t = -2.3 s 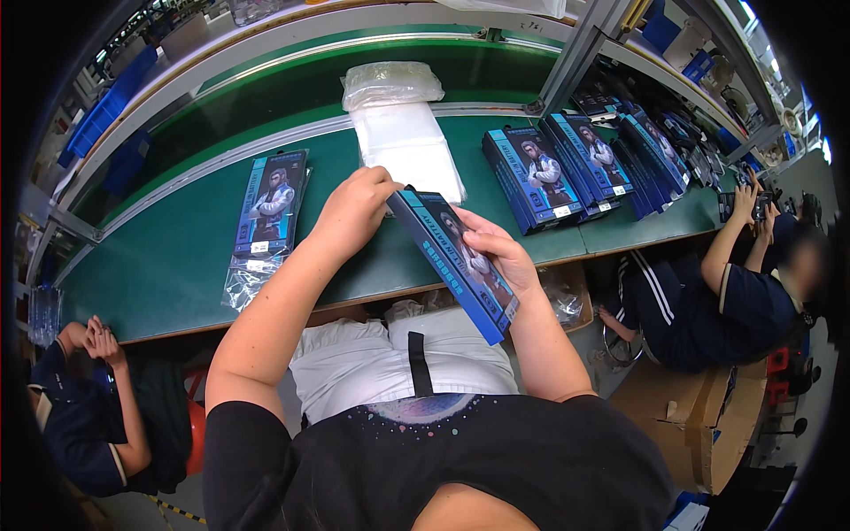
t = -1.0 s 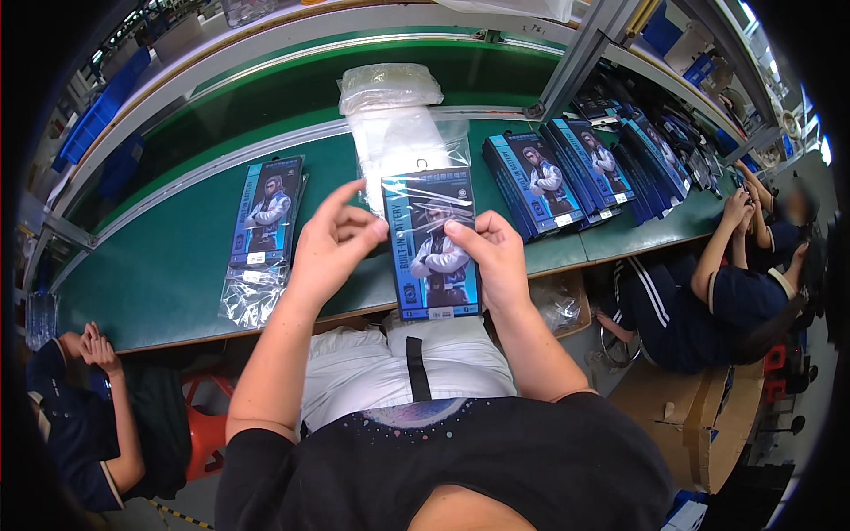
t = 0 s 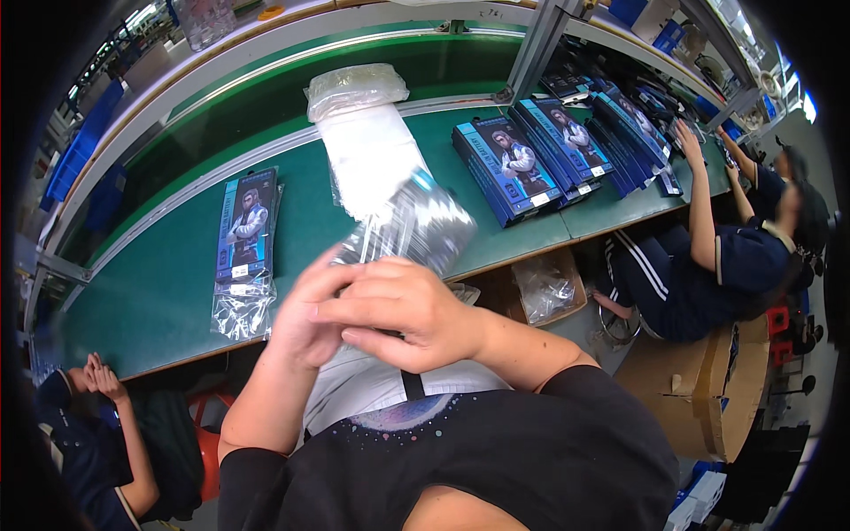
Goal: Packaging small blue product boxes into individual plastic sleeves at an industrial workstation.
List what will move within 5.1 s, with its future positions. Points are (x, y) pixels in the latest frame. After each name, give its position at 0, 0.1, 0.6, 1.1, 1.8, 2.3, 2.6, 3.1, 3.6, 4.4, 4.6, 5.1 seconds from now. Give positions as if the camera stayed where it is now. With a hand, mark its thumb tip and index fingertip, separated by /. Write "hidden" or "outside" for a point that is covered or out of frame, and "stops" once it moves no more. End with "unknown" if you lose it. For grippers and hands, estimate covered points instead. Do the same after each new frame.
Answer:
blue product box: (409, 236) (329, 197) (248, 213) (248, 213) (248, 213) (248, 213) (248, 213) (248, 213) (248, 213) (248, 213) (248, 213) hidden
blue product box: (511, 162) (511, 162) (501, 159) (509, 192) (426, 252) (411, 256) (411, 250) (408, 261) (361, 256) (360, 201) (229, 196) (234, 217)
blue product box: hidden hidden hidden hidden (509, 166) (509, 166) (509, 166) (509, 166) (509, 166) (509, 166) (509, 166) (520, 135)
clear plastic sleeve: (402, 243) (322, 223) (244, 238) (244, 238) (244, 238) (244, 238) (244, 238) (244, 238) (244, 238) (244, 238) hidden hidden
clear plastic sleeve: (375, 157) (375, 157) (375, 157) (378, 167) (375, 160) (373, 162) (375, 152) (375, 169) (324, 205) (355, 215) (231, 211) (232, 242)
left hand: (342, 263)/(368, 240) (302, 246)/(297, 201) (329, 230)/(328, 193) (371, 204)/(376, 197) (354, 198)/(355, 192) (340, 208)/(354, 188) (343, 207)/(358, 190) (348, 225)/(352, 210) (318, 211)/(332, 200) (322, 254)/(330, 232) (238, 240)/(217, 203) (358, 227)/(374, 207)
right hand: (367, 326)/(332, 312) (378, 291)/(352, 252) (464, 176)/(492, 135) (548, 167)/(496, 148) (427, 221)/(407, 197) (414, 228)/(420, 194) (414, 223)/(422, 188) (414, 230)/(415, 207) (401, 312)/(393, 213) (386, 291)/(366, 253) (534, 121)/(552, 101) (503, 143)/(531, 105)

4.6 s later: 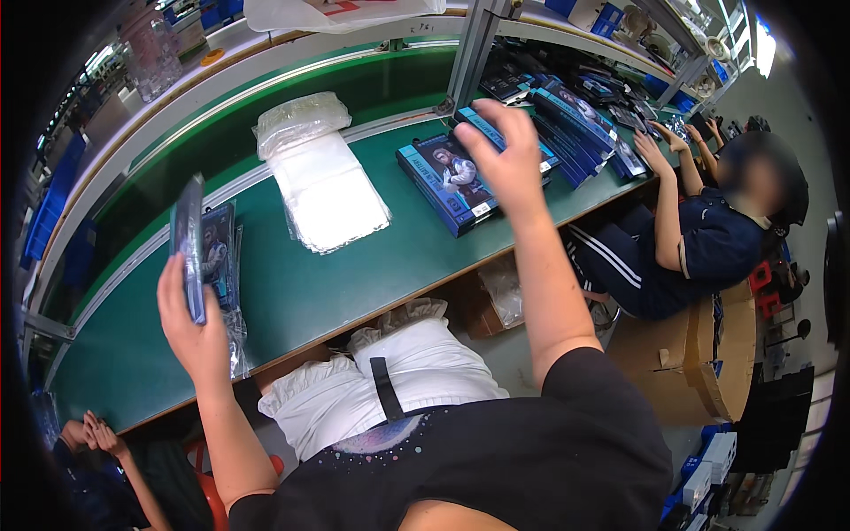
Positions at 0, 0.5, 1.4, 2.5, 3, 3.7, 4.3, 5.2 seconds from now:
blue product box: (190, 248) (198, 268) (198, 268) (198, 268) (198, 268) (198, 268) hidden hidden
blue product box: (449, 177) (455, 146) (359, 280) (345, 306) (365, 235) (182, 241) (196, 251) (196, 251)
blue product box: hidden (453, 178) (453, 178) (453, 178) (453, 178) (453, 178) (430, 186) (382, 314)
clear plastic sleeve: (193, 263) (199, 292) (199, 292) (199, 292) (199, 292) hidden hidden hidden
clear plastic sleeve: (329, 194) (329, 194) (335, 186) (324, 226) (359, 247) (182, 258) (192, 289) hidden
left hand: (204, 290)/(180, 257) (315, 261)/(325, 239) (314, 238)/(320, 226) (291, 247)/(313, 243) (326, 272)/(366, 269) (189, 281)/(172, 238) (326, 256)/(333, 247) (323, 248)/(322, 240)
right hand: (466, 130)/(482, 106) (437, 157)/(463, 114) (361, 245)/(338, 236) (346, 297)/(358, 287) (388, 248)/(373, 201) (405, 221)/(393, 209) (412, 216)/(440, 177) (378, 280)/(348, 260)

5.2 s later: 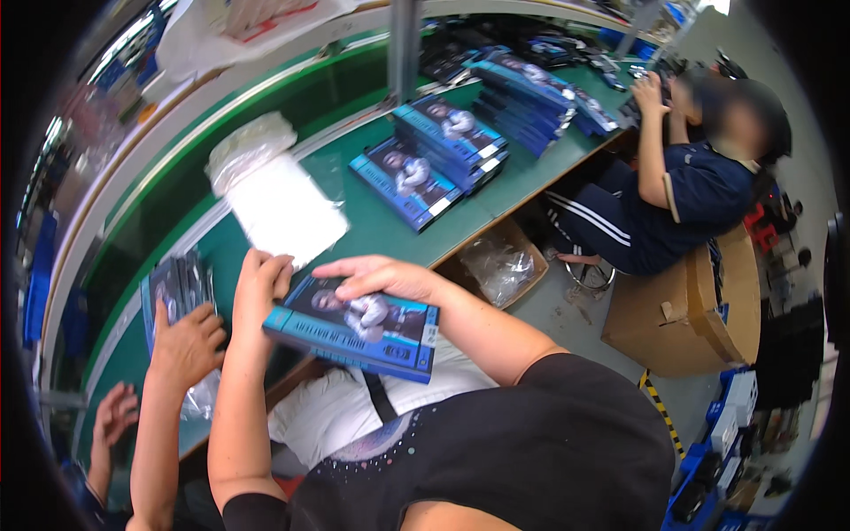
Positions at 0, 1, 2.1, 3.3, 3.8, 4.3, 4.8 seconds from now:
blue product box: (356, 325) (364, 314) (354, 310) (283, 296) (270, 224) (265, 279) (302, 345)
clear plastic sleeve: (286, 212) (279, 226) (282, 238) (245, 282) (269, 246) (253, 299) (288, 361)
left hand: (290, 270)/(288, 262) (279, 275)/(284, 258) (286, 287)/(279, 277) (280, 292)/(288, 268) (320, 307)/(341, 278) (281, 309)/(293, 286) (268, 386)/(290, 342)
right hand: (344, 294)/(315, 277) (355, 276)/(342, 247) (355, 282)/(349, 239) (358, 342)/(344, 322) (332, 266)/(331, 196) (308, 377)/(263, 364) (350, 285)/(361, 285)

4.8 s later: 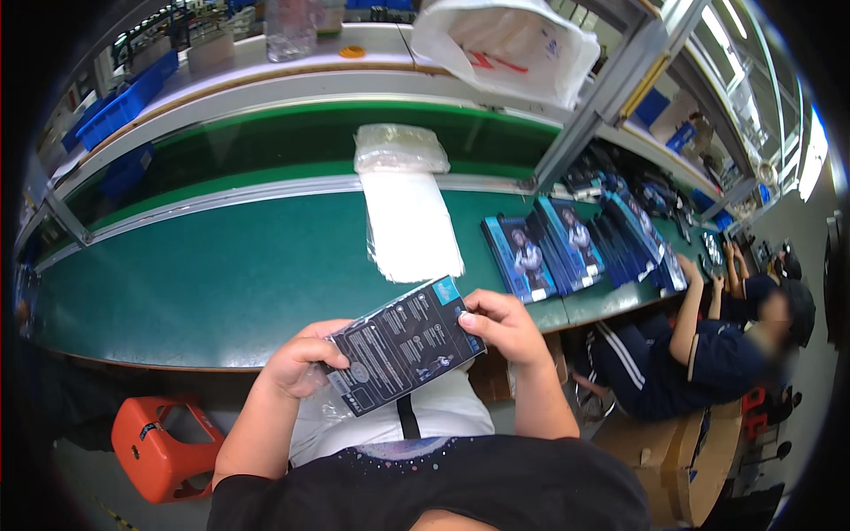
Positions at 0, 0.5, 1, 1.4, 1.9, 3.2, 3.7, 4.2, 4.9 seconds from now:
blue product box: (402, 345) (410, 372) (390, 375) (365, 344) (269, 264) stops
blue product box: (521, 258) (521, 258) (521, 258) (521, 258) (499, 269) (453, 314) (444, 301) (408, 281) (341, 232)
clear plastic sleeve: (388, 352) (393, 375) (375, 381) (348, 355) (267, 283) stops
clear plastic sleeve: (412, 228) (412, 228) (412, 228) (412, 228) (412, 228) (410, 219) (417, 231) (398, 243) (333, 250)
left hand: (340, 362)/(378, 335) (318, 375)/(367, 352) (333, 371)/(369, 349) (324, 357)/(347, 320) (344, 283)/(341, 253) (388, 255)/(389, 251) (398, 278)/(403, 264) (396, 242)/(405, 241) (323, 272)/(315, 222)
right hand: (461, 317)/(464, 322) (480, 332)/(480, 344) (466, 353)/(462, 354) (465, 316)/(472, 294) (477, 289)/(519, 254) (460, 289)/(444, 264) (457, 277)/(464, 273) (439, 341)/(457, 250) (479, 295)/(495, 244)

